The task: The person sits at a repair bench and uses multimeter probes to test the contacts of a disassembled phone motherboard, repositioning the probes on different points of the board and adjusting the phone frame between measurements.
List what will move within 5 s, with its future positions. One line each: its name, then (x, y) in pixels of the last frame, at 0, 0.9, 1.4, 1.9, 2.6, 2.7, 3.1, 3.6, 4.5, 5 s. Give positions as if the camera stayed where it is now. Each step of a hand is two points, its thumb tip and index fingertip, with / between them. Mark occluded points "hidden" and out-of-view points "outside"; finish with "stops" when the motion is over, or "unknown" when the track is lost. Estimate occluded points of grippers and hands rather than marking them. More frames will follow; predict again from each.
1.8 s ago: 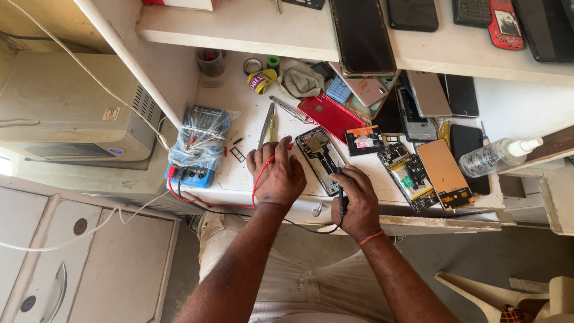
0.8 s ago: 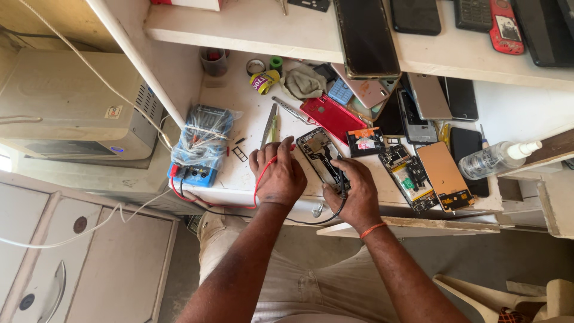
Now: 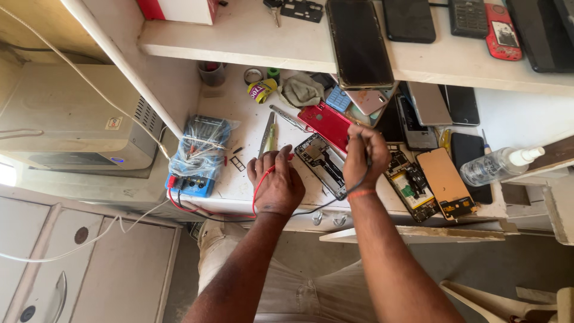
black multimeter probe: (363, 144) (332, 169) (337, 172) (334, 166) (333, 168) stops
right hand: (357, 133)/(354, 128) (320, 180)/(327, 161) (328, 176)/(332, 164) (330, 165)/(332, 156) (329, 170)/(329, 163) (329, 170)/(329, 163) (327, 169)/(326, 161) (317, 166)/(318, 155) stops

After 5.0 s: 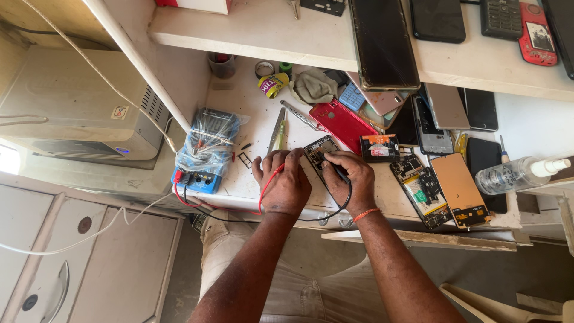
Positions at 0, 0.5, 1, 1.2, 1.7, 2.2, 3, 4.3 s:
black multimeter probe: (337, 170) (337, 169) (336, 169) (340, 168) (359, 153) (355, 158) (352, 162) (346, 153)
left hand: (297, 167)/(300, 151) (297, 166)/(299, 150) (297, 166)/(299, 151) (297, 166)/(300, 151) (301, 166)/(303, 154) (313, 167)/(305, 153) (316, 171)/(306, 149) (315, 170)/(316, 151)
right hand: (325, 164)/(326, 155) (325, 164)/(326, 155) (325, 163)/(326, 155) (331, 163)/(331, 155) (358, 153)/(360, 147) (349, 155)/(351, 151) (347, 160)/(347, 159) (350, 147)/(350, 150)

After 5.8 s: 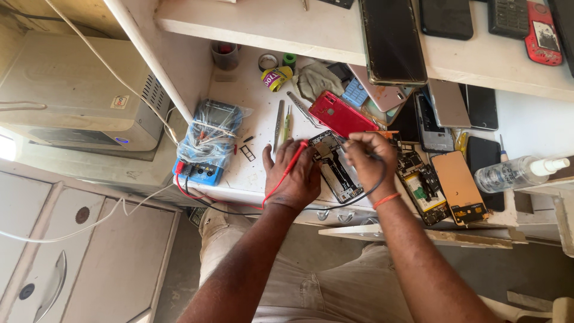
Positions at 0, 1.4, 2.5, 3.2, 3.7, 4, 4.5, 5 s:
black and orange phone battery: (383, 141) (383, 141) (383, 141) (383, 141) (383, 141) (380, 143) (391, 138) (392, 128)
left hand: (315, 166)/(311, 148) (328, 167)/(307, 138) (332, 167)/(309, 139) (319, 166)/(304, 142) (310, 168)/(309, 158) (318, 166)/(309, 158) stops
right hand: (350, 142)/(350, 138) (341, 151)/(333, 146) (337, 143)/(337, 150) (336, 151)/(336, 152) (363, 162)/(365, 152) (366, 160)/(370, 132) (383, 152)/(382, 132) (378, 141)/(378, 126)

